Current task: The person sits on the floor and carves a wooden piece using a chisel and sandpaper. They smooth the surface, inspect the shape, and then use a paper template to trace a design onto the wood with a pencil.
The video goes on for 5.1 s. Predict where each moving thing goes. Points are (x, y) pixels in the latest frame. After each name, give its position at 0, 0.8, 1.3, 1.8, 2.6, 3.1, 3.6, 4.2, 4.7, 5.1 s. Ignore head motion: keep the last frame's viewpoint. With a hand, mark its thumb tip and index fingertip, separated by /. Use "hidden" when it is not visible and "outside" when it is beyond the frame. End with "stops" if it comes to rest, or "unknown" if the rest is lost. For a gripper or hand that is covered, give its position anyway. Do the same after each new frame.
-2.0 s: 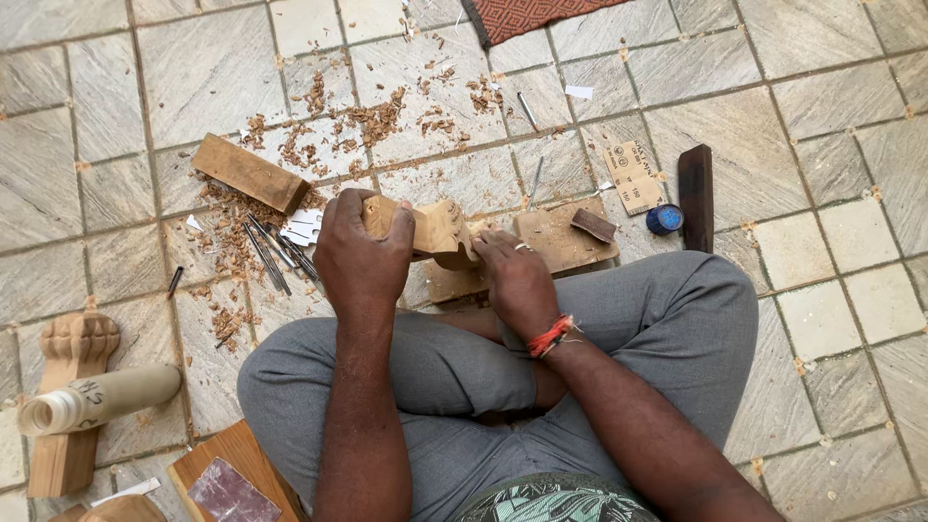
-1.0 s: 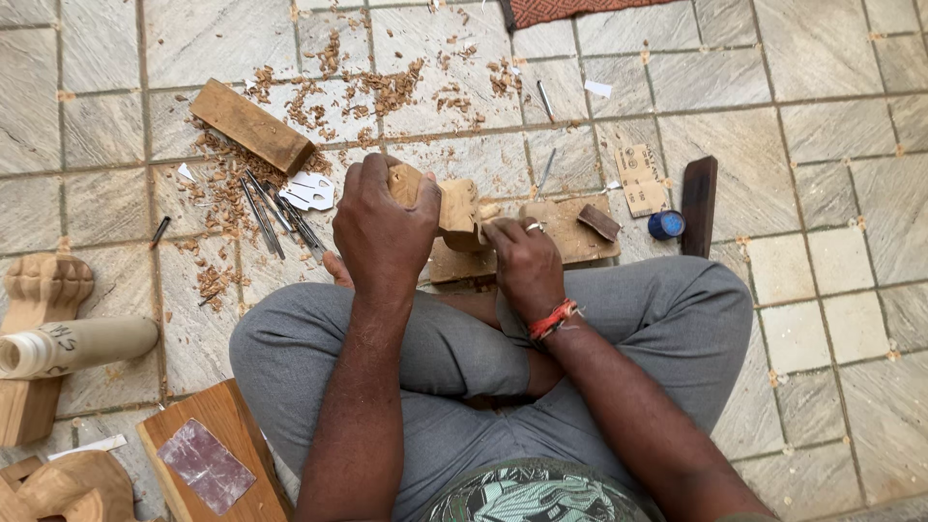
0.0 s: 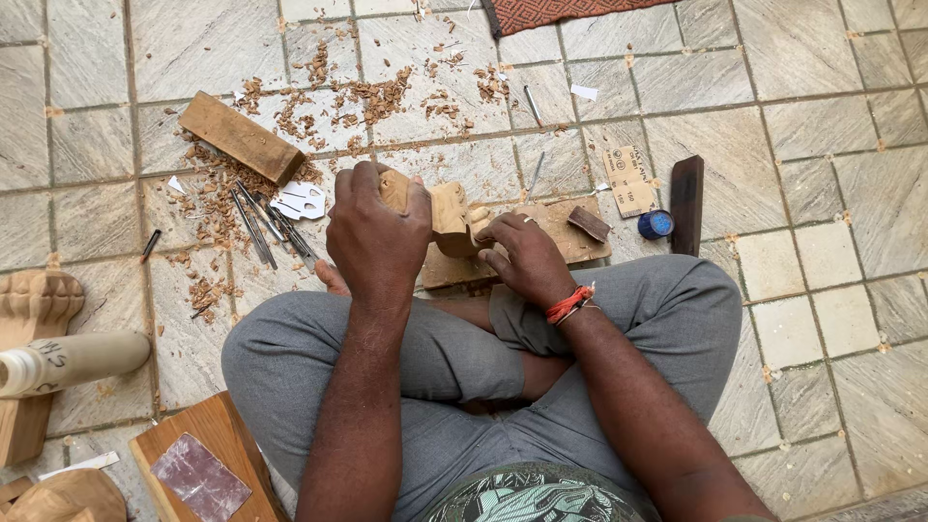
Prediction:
carved wooden lion-paw leg: (441, 210) (433, 198) (427, 202) (418, 196) (415, 187) (419, 206) (435, 206) (439, 206) (441, 207) (448, 201)
small folded piece of sandpaper: (484, 239) hidden hidden hidden hidden hidden hidden (472, 221) (482, 225) (487, 224)
left hand: (411, 186)/(378, 173) (400, 182)/(369, 179) (388, 179)/(354, 170) (373, 177)/(342, 174) (363, 174)/(322, 168) (366, 172)/(329, 169) (393, 186)/(362, 188) (406, 180)/(379, 179) stops
right hand: (479, 256)/(477, 243) (499, 235)/(487, 228) (493, 241)/(483, 222) (493, 249)/(484, 220) (501, 241)/(487, 199) (504, 241)/(484, 213) (504, 247)/(492, 226) (478, 243)/(475, 215) (481, 230)/(477, 215) (490, 221)/(481, 212)

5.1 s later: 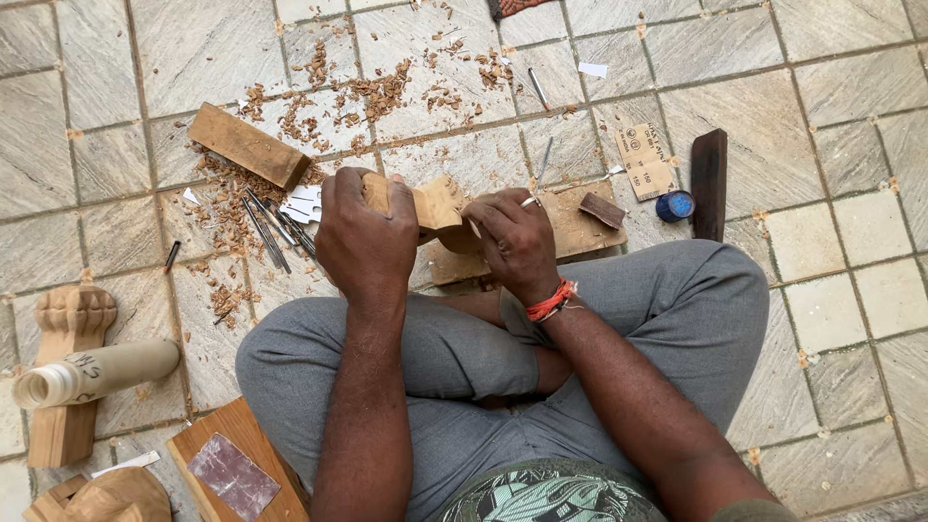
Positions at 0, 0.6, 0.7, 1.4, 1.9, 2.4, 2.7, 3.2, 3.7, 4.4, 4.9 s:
left hand: (390, 189)/(365, 189) (385, 186)/(362, 192) (384, 186)/(361, 191) (391, 182)/(368, 188) (390, 184)/(372, 189) (389, 187)/(366, 188) (392, 189)/(367, 188) (399, 194)/(369, 183) (396, 196)/(370, 188) (407, 197)/(381, 189) (413, 197)/(396, 193)
right hand: (476, 222)/(466, 215) (474, 227)/(470, 221) (470, 223)/(465, 218) (473, 212)/(469, 207) (473, 210)/(470, 199) (509, 239)/(503, 234) (484, 247)/(481, 223) (483, 218)/(479, 196) (479, 229)/(477, 199) (472, 248)/(467, 216) (448, 243)/(438, 205)

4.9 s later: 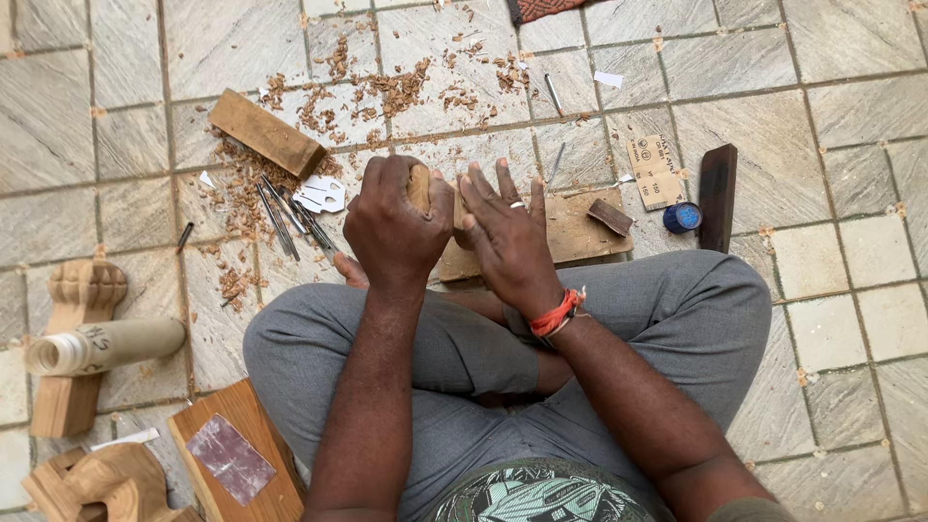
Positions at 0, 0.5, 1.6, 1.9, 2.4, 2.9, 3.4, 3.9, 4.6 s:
carved wooden lion-paw leg: (439, 200) (446, 209) (450, 211) (456, 207) (462, 214) (464, 228) (431, 212) stops
left hand: (430, 187)/(413, 183) (439, 187)/(422, 182) (450, 193)/(431, 189) (453, 200)/(433, 190) (443, 185)/(428, 181) (454, 205)/(441, 191) (386, 168)/(390, 162) (383, 191)/(392, 177) (393, 197)/(406, 182)
right hand: (463, 235)/(454, 197) (473, 250)/(462, 204) (474, 257)/(472, 215) (496, 244)/(487, 204) (489, 254)/(477, 202) (495, 249)/(473, 215) (480, 271)/(461, 230) (458, 259)/(441, 223) (468, 260)/(452, 212)

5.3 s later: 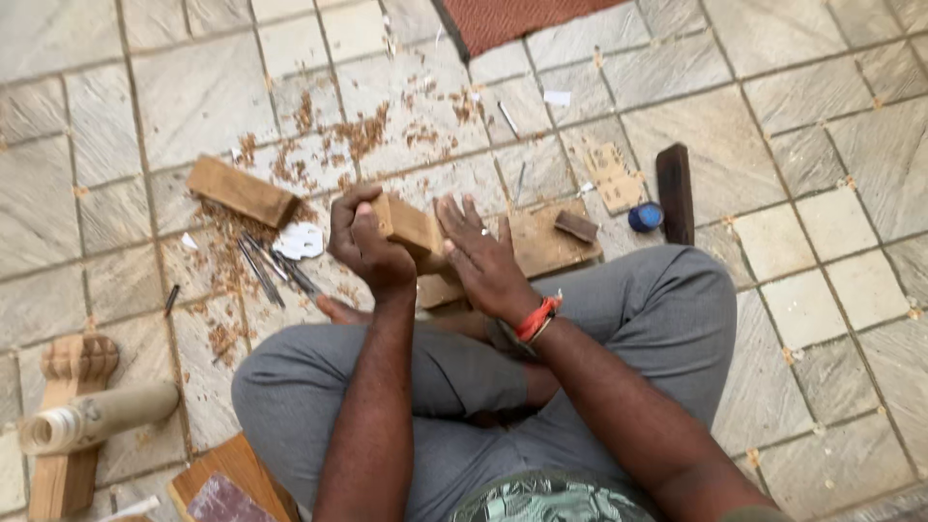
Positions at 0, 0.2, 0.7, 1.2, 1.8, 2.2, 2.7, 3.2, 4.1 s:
left hand: (361, 209)/(375, 190) (351, 207)/(366, 188) (357, 210)/(373, 189) (365, 215)/(382, 196) (346, 208)/(362, 184) (346, 211)/(363, 188) (361, 215)/(379, 196) (357, 210)/(373, 186) (329, 209)/(335, 193)
right hand: (452, 268)/(444, 226) (453, 274)/(449, 227) (450, 254)/(447, 210) (445, 273)/(440, 225) (446, 260)/(435, 218) (449, 270)/(441, 225) (444, 253)/(431, 215) (446, 265)/(433, 223) (453, 293)/(451, 250)

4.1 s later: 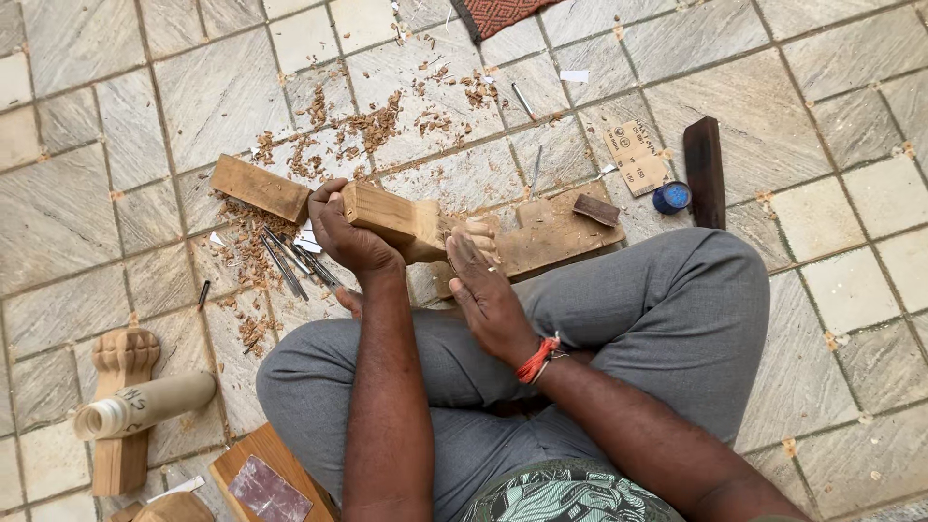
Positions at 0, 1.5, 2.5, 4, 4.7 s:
carved wooden lion-paw leg: (416, 228) (399, 207) (400, 201) (418, 231) (421, 227)
left hand: (331, 200)/(336, 183) (318, 157)/(339, 144) (319, 161)/(336, 149) (328, 210)/(340, 190) (336, 215)/(351, 197)
right hand: (460, 281)/(456, 237) (445, 277)/(431, 239) (451, 254)/(449, 210) (474, 234)/(467, 209) (498, 227)/(490, 221)

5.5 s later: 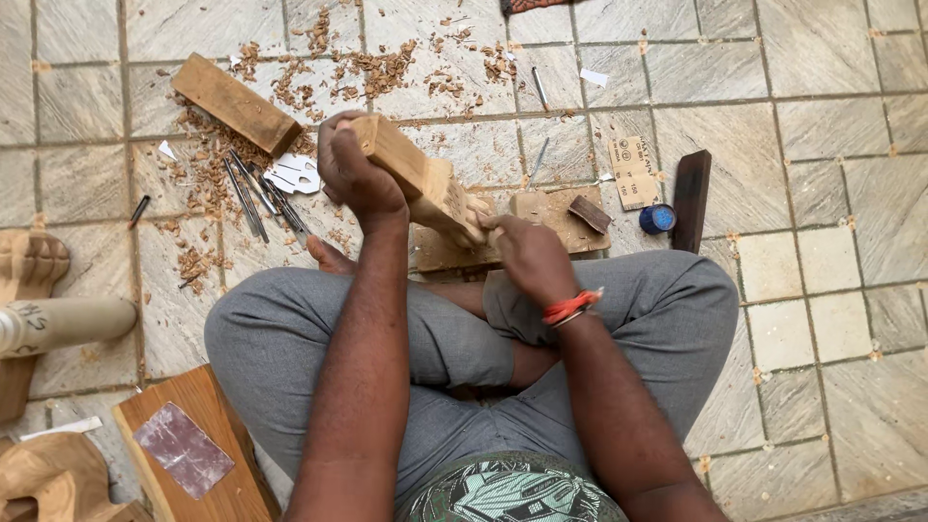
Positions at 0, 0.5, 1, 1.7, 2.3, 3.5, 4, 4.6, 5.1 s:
carved wooden lion-paw leg: (423, 184) (447, 162) (448, 147) (451, 166) (452, 163) (483, 173) (14, 165) outside (9, 289)
small folded piece of sandpaper: hidden (501, 213) (492, 208) (507, 224) (483, 223) (625, 128) (600, 113) (524, 165) (462, 192)
left hand: (348, 131)/(363, 120) (399, 61)/(431, 68) (399, 62)/(428, 65) (398, 60)/(432, 70) (398, 64)/(424, 87) (484, 147)/(419, 109) outside outside (55, 357)/outside
right hand: (505, 239)/(498, 231) (492, 225)/(508, 227) (496, 219)/(505, 217) (499, 223)/(503, 224) (488, 224)/(490, 230) (631, 133)/(634, 128) (596, 116)/(594, 102) (534, 161)/(541, 154) (484, 238)/(462, 195)

